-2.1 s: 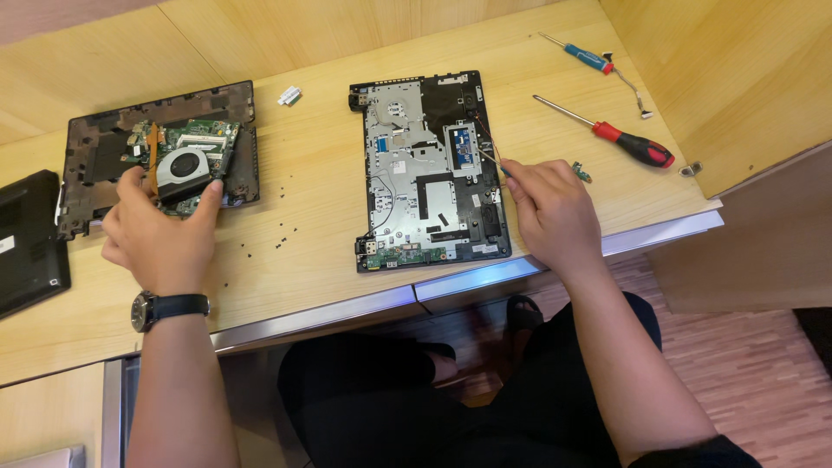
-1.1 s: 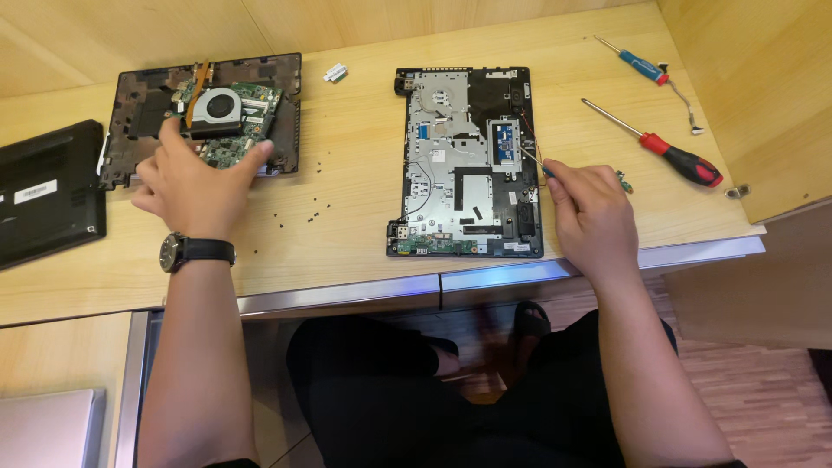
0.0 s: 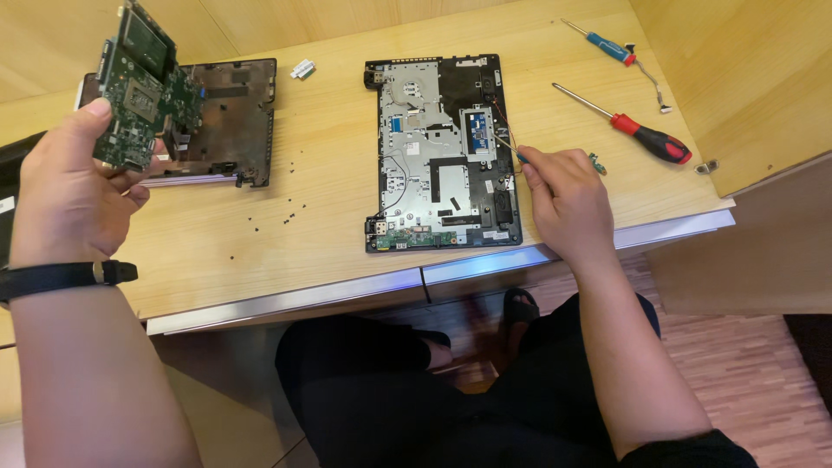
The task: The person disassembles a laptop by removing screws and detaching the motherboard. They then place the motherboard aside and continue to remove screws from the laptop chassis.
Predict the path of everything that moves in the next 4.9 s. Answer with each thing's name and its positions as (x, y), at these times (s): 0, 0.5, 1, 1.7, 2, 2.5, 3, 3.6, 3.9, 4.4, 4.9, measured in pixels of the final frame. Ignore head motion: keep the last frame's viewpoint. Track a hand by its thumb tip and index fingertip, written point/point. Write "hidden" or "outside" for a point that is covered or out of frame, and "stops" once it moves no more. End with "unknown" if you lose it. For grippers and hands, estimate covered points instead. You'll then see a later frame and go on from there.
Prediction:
green laptop motherboard: (143, 94) (297, 142) (437, 155) (503, 221) (555, 249) (714, 232) (599, 246) (488, 265) (509, 222) (505, 165) (443, 144)
small blue screwdriver: (520, 156) (521, 156) (549, 138) (554, 165) hidden hidden hidden hidden hidden hidden (523, 175)
left hand: (103, 107)/(117, 108) (302, 200)/(236, 150) (428, 219)/(398, 162) (481, 296)/(444, 254) (527, 326)/(496, 258) (520, 247)/(504, 202) (398, 282)/(422, 238) (492, 344)/(394, 252) (416, 257)/(365, 187) (401, 174)/(349, 101) (378, 171)/(343, 108)
right hand: (530, 169)/(520, 152) (528, 170)/(519, 152) (554, 161)/(535, 148) (572, 201)/(542, 185) (615, 246)/(614, 280) (795, 263)/(758, 276) (674, 265)/(643, 263) (528, 308)/(513, 316) (537, 263)/(527, 272) (538, 200)/(549, 240) (522, 181)/(521, 192)

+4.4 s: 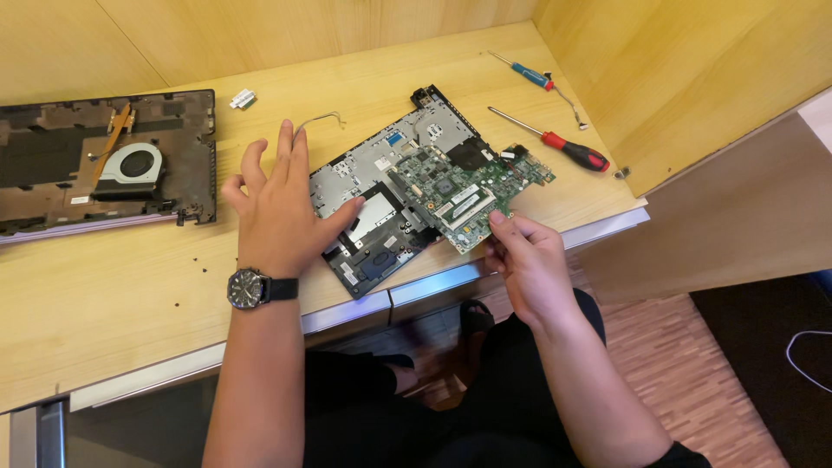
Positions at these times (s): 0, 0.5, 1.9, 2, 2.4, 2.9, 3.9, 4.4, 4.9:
green laptop motherboard: (462, 186) (400, 169) (419, 173) (419, 173) (419, 180) (417, 180) (420, 185) stops
small blue screwdriver: hidden (478, 193) (497, 136) (498, 135) (500, 135) (502, 136) (503, 140) stops
left hand: (361, 201)/(301, 133) (338, 200)/(297, 140) (426, 260)/(395, 209) (428, 260)/(392, 205) (421, 260)/(393, 212) (422, 261)/(390, 209) (411, 256)/(386, 210) (407, 253)/(387, 214) (423, 263)/(399, 215)
right hand: (494, 215)/(509, 252) (478, 199)/(478, 210) (469, 191)/(483, 151) (470, 189)/(483, 150) (476, 189)/(484, 147) (478, 186)/(490, 149) (482, 186)/(491, 150) stops

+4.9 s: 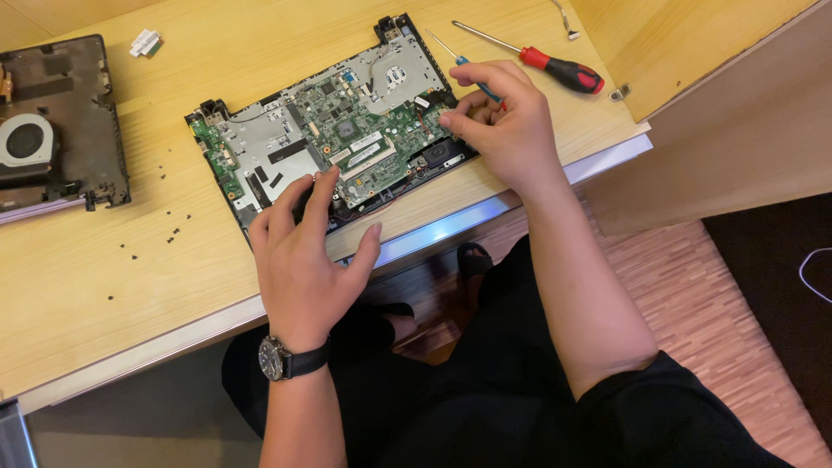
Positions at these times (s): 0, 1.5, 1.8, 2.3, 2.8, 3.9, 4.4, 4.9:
green laptop motherboard: (364, 131) (377, 125) (376, 124) (375, 126) (375, 136) (369, 147) (353, 121) (372, 154)
laptop chassis with silver plate: (329, 134) (329, 134) (329, 134) (329, 134) (332, 146) (330, 152) stops
small blue screwdriver: (464, 64) (477, 67) (479, 69) (484, 70) (475, 74) (491, 72) (494, 70) (453, 108)
left hand: (373, 226)/(335, 172) (389, 224)/(372, 182) (387, 221)/(369, 182) (388, 220)/(371, 187) (373, 212)/(364, 200) (465, 212)/(450, 186) (462, 225)/(434, 113) (355, 220)/(313, 175)
right hand: (444, 117)/(451, 79) (454, 114)/(461, 73) (453, 113)/(462, 73) (455, 108)/(463, 72) (461, 138)/(456, 76) (483, 101)/(475, 75) (483, 99)/(476, 73) (445, 161)/(444, 125)

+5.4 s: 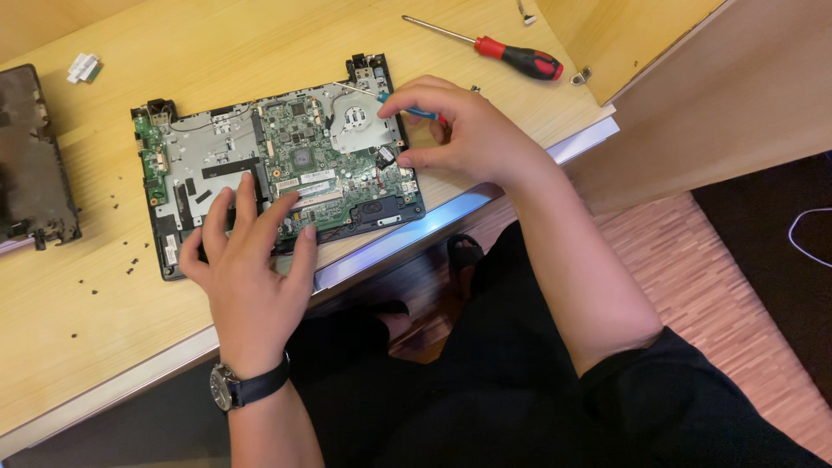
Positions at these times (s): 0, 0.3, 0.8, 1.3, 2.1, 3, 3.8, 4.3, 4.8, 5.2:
small blue screwdriver: (394, 101) (390, 98) (403, 84) (401, 86) (389, 73) (442, 79) (429, 79) (416, 92) (338, 81) (336, 84)
left hand: (310, 230)/(301, 203) (311, 228)/(300, 201) (315, 231)/(307, 202) (333, 237)/(291, 188) (349, 248)/(341, 223) (331, 235)/(291, 201) (357, 193)/(302, 128) (370, 192)/(323, 122) stops
right hand: (400, 161)/(382, 122) (410, 184)/(379, 122) (417, 140)/(393, 100) (406, 150)/(388, 105) (400, 175)/(381, 101) (428, 101)/(438, 97) (420, 101)/(426, 103) (406, 133)/(404, 115) (348, 115)/(354, 119) (365, 104)/(355, 114)

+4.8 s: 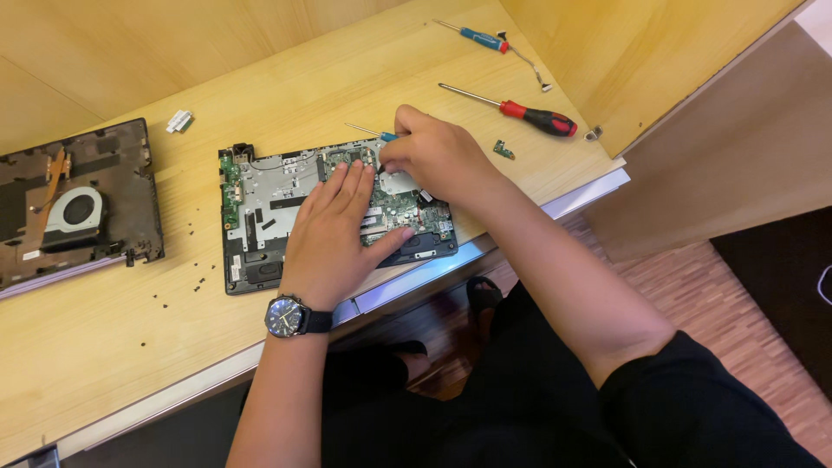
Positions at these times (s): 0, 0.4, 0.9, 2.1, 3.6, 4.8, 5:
small blue screwdriver: (386, 137) (385, 139) (380, 131) (378, 130) (465, 151) (463, 162) (462, 163)
left hand: (410, 230)/(370, 167) (407, 229)/(369, 167) (406, 229)/(367, 167) (405, 230)/(366, 168) (312, 263)/(293, 233) (349, 276)/(315, 224) (350, 276)/(315, 225)
right hand: (392, 164)/(397, 168) (408, 156)/(399, 163) (400, 148)/(391, 154) (378, 160)/(379, 161) (460, 188)/(437, 179) (465, 188)/(432, 187) (462, 188)/(432, 188)

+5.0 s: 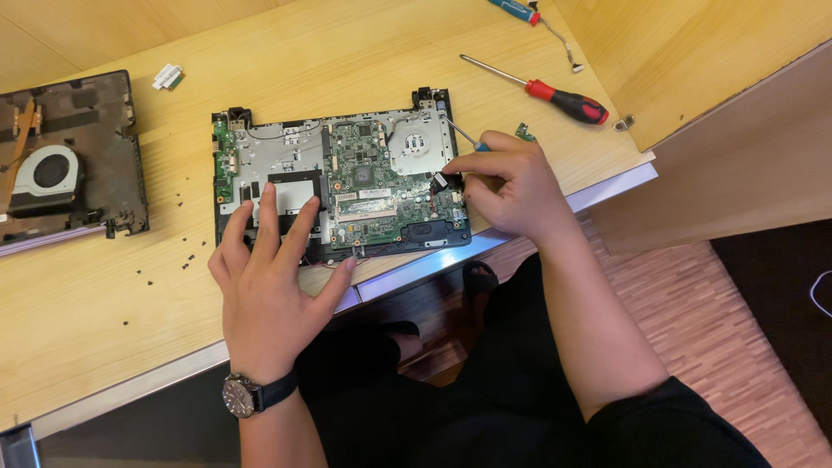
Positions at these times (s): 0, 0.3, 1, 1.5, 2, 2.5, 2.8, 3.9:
green laptop motherboard: (377, 185) (377, 185) (377, 185) (377, 185) (377, 185) (377, 185) (377, 185) (352, 185)
small blue screwdriver: (481, 146) (479, 146) (491, 137) (470, 146) (481, 142) (480, 145) (479, 146) (396, 177)
left hand: (352, 263)/(316, 205) (351, 263)/(318, 208) (355, 263)/(322, 213) (354, 263)/(322, 212) (355, 267)/(325, 215) (347, 266)/(333, 254) (323, 261)/(315, 263) (320, 257)/(306, 263)
right hand: (479, 174)/(446, 172) (475, 175)/(445, 172) (485, 173)/(454, 164) (442, 210)/(436, 179) (451, 200)/(446, 173) (444, 191)/(445, 172) (447, 189)/(446, 173) (389, 230)/(414, 197)

